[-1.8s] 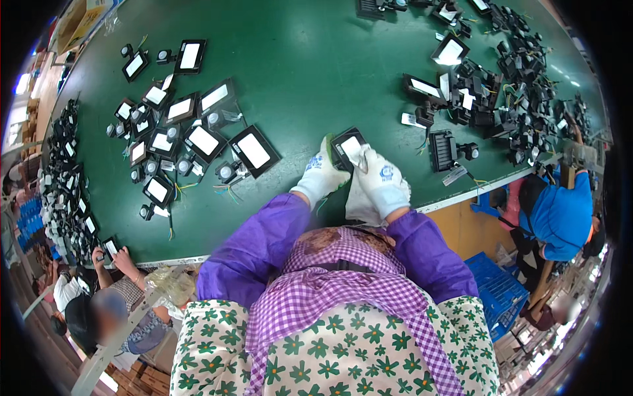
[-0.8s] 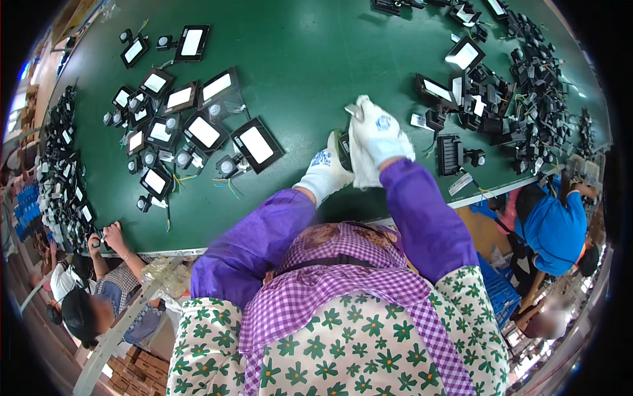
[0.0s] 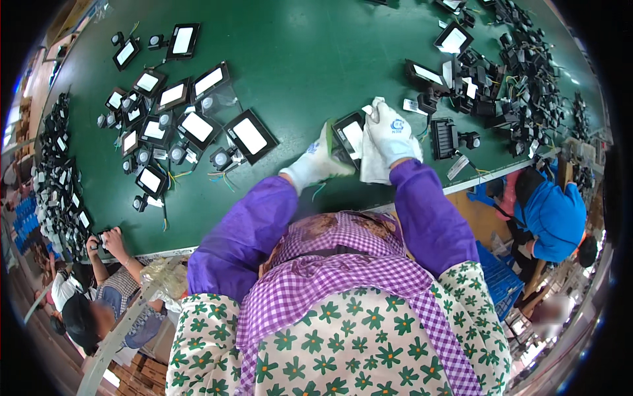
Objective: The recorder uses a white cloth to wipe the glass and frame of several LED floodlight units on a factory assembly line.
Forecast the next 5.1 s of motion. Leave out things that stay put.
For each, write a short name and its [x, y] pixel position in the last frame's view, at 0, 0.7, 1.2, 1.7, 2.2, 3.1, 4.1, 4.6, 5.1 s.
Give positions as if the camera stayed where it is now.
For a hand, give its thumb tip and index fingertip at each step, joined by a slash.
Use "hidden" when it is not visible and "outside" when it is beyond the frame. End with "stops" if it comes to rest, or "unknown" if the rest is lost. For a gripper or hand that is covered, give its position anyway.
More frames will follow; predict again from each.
white cloth: [374, 158] [362, 190] [361, 145] [385, 187] [397, 198] [366, 174] [358, 143] [359, 160] [351, 162]
black LED floodlight: [351, 137] [353, 140] [342, 141] [254, 85] stops
black LED floodlight: [425, 75] [425, 75] [425, 75] [425, 75] [419, 76] [356, 134] [342, 138] [342, 143] hidden
left hand: [349, 172]/[333, 125] [345, 174]/[334, 128] [345, 177]/[333, 131] [272, 111]/[243, 80] [420, 112]/[406, 93] [329, 173]/[331, 152] [351, 167]/[338, 123] [358, 170]/[341, 129] [365, 169]/[346, 129]
right hand: [370, 118]/[374, 114] [367, 152]/[373, 147] [357, 107]/[359, 103] [398, 157]/[402, 155] [413, 174]/[414, 173] [364, 133]/[370, 127] [350, 102]/[355, 104] [351, 115]/[352, 109] [351, 123]/[351, 112]

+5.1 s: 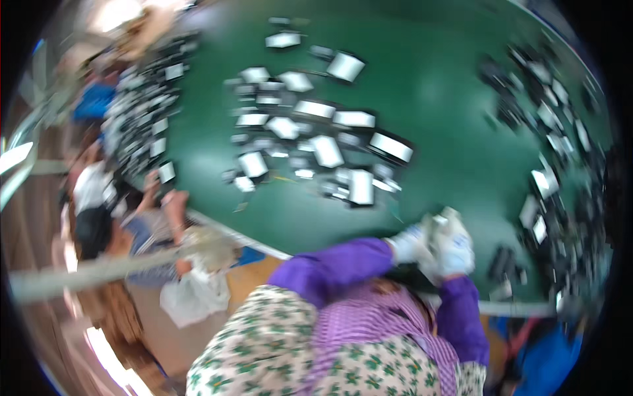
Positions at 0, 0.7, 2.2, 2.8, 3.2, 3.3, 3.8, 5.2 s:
white cloth: [431, 252] [437, 267] [441, 280] [453, 287] [447, 274] [461, 271] [460, 283] [460, 283]
left hand: [435, 262]/[437, 222] [435, 257]/[449, 219] [427, 259]/[439, 223] [426, 258]/[436, 221] [428, 261]/[434, 224] [427, 260]/[431, 224] [428, 264]/[424, 225] [426, 265]/[424, 227]
right hand: [448, 222]/[451, 212] [447, 215]/[448, 207] [455, 257]/[458, 259] [479, 265]/[480, 267] [470, 243]/[472, 245] [484, 242]/[484, 243] [464, 263]/[468, 261] [461, 250]/[455, 259]

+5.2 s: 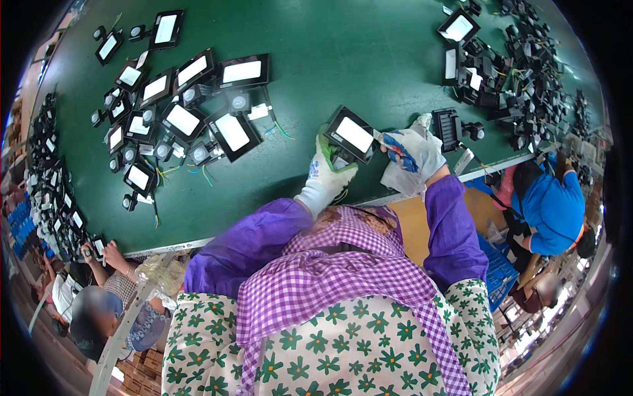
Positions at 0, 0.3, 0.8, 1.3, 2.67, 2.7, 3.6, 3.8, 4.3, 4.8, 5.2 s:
white cloth: [405, 170] [405, 170] [405, 170] [405, 170] [400, 154] [400, 155] [400, 159] [376, 174] [380, 161] [402, 161] [376, 116]
blue utility knife: [398, 151] [378, 134] [362, 128] [375, 138] hidden hidden hidden hidden hidden hidden hidden
left hand: [355, 168]/[330, 130] [354, 168]/[326, 130] [356, 166]/[326, 130] [353, 167]/[326, 124] [341, 158]/[322, 124] [342, 159]/[323, 124] [347, 161]/[322, 124] [347, 163]/[322, 125] [350, 162]/[323, 121] [359, 162]/[339, 116] [360, 159]/[341, 116]
right hand: [384, 134]/[384, 146] [362, 119]/[365, 132] [347, 115]/[354, 130] [364, 120]/[362, 131] [409, 138]/[424, 126] [409, 137]/[424, 125] [405, 134]/[413, 122] [384, 135]/[387, 128] [373, 125]/[376, 122] [404, 131]/[410, 121] [346, 97]/[346, 90]

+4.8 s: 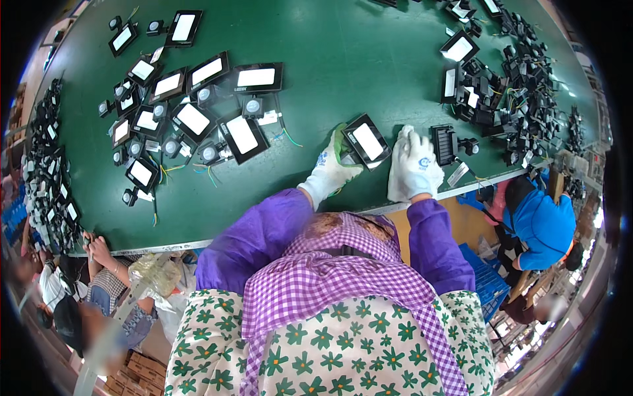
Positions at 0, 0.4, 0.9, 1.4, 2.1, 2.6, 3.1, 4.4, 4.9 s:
white cloth: [401, 173] [379, 129] [399, 140] [427, 206] [392, 205] [412, 191] [409, 181] [371, 180] [384, 167]
black LED floodlight: [367, 141] [350, 140] [362, 113] [241, 70] [234, 68] stops
black LED floodlight: [444, 144] [444, 144] [444, 144] [444, 144] [382, 97] [390, 119] [357, 128] [354, 135] [359, 133]
left hand: [361, 171]/[344, 128] [362, 169]/[346, 127] [353, 139]/[336, 101] [237, 90]/[227, 82] [402, 137]/[416, 122] [381, 125]/[378, 106] [331, 136]/[330, 118] [353, 166]/[342, 136] [355, 164]/[340, 127]
right hand: [405, 144]/[410, 136] [352, 109]/[352, 103] [391, 117]/[396, 116] [448, 176]/[446, 176] [406, 173]/[411, 169] [402, 160]/[413, 157] [405, 155]/[408, 151] [369, 151]/[376, 143] [382, 129]/[386, 131]

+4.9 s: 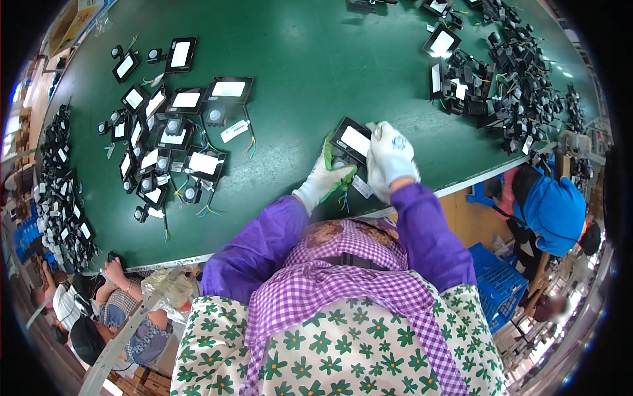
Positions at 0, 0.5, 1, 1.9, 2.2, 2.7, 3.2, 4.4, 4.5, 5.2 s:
white cloth: [380, 170] [358, 138] [359, 156] [367, 184] [375, 177] [357, 151] [373, 133] [412, 140] stops
black LED floodlight: [354, 141] [351, 157] [337, 166] [352, 147] [353, 150] [339, 165] [357, 154] stops
blue utility knife: hidden hidden hidden hidden hidden hidden hidden [383, 149] [380, 166] [380, 161]
left hand: [351, 170]/[335, 136] [345, 178]/[337, 143] [349, 181]/[341, 153] [351, 181]/[340, 141] [347, 179]/[336, 138] [352, 181]/[342, 149] [346, 177]/[340, 143] stops
right hand: [374, 133]/[378, 135] [339, 111]/[342, 110] [339, 146]/[337, 131] [351, 153]/[355, 141] [364, 141]/[369, 137] [333, 132]/[333, 125] [368, 93]/[371, 92] [383, 135]/[386, 136] [373, 142]/[373, 152] [370, 138]/[371, 152]

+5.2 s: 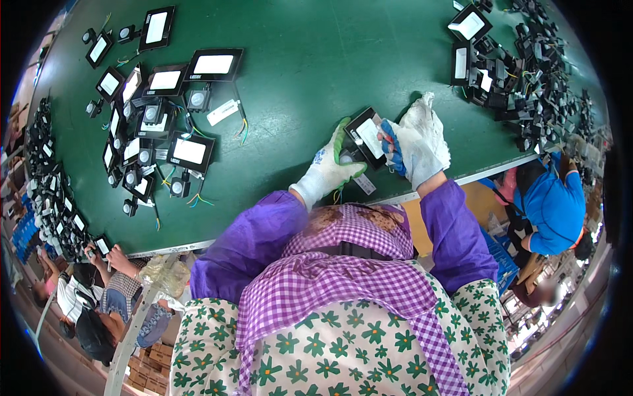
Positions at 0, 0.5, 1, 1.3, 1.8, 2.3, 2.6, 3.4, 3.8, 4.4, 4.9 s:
white cloth: [426, 127] [426, 127] [411, 142] [403, 145] [401, 114] [422, 152] [468, 118] [438, 131] [394, 142] [399, 143] [408, 159]
black LED floodlight: [369, 137] [370, 137] [369, 136] [369, 136] [374, 136] [353, 129] [257, 130] stops
black LED floodlight: [461, 63] [461, 63] [461, 63] [461, 63] [461, 63] [461, 63] [461, 63] [407, 72] [371, 99] [373, 108] [361, 107]
blue utility knife: [391, 148] [385, 135] hidden hidden hidden hidden hidden hidden hidden hidden hidden
left hand: [362, 168]/[344, 121] [362, 168]/[346, 121] [356, 165]/[345, 119] [356, 165]/[345, 118] [358, 166]/[347, 115] [335, 159]/[321, 118] [240, 151]/[216, 105] [425, 73]/[427, 51] [367, 143]/[363, 124] [352, 163]/[367, 143] [337, 121]/[326, 110]
right hand: [382, 122]/[382, 138] [379, 114]/[378, 128] [425, 116]/[437, 106] [394, 138]/[400, 125] [383, 80]/[386, 69] [421, 133]/[424, 128] [494, 88]/[487, 86] [471, 107]/[468, 103] [390, 103]/[397, 92] [417, 106]/[425, 98] [420, 135]/[429, 127]

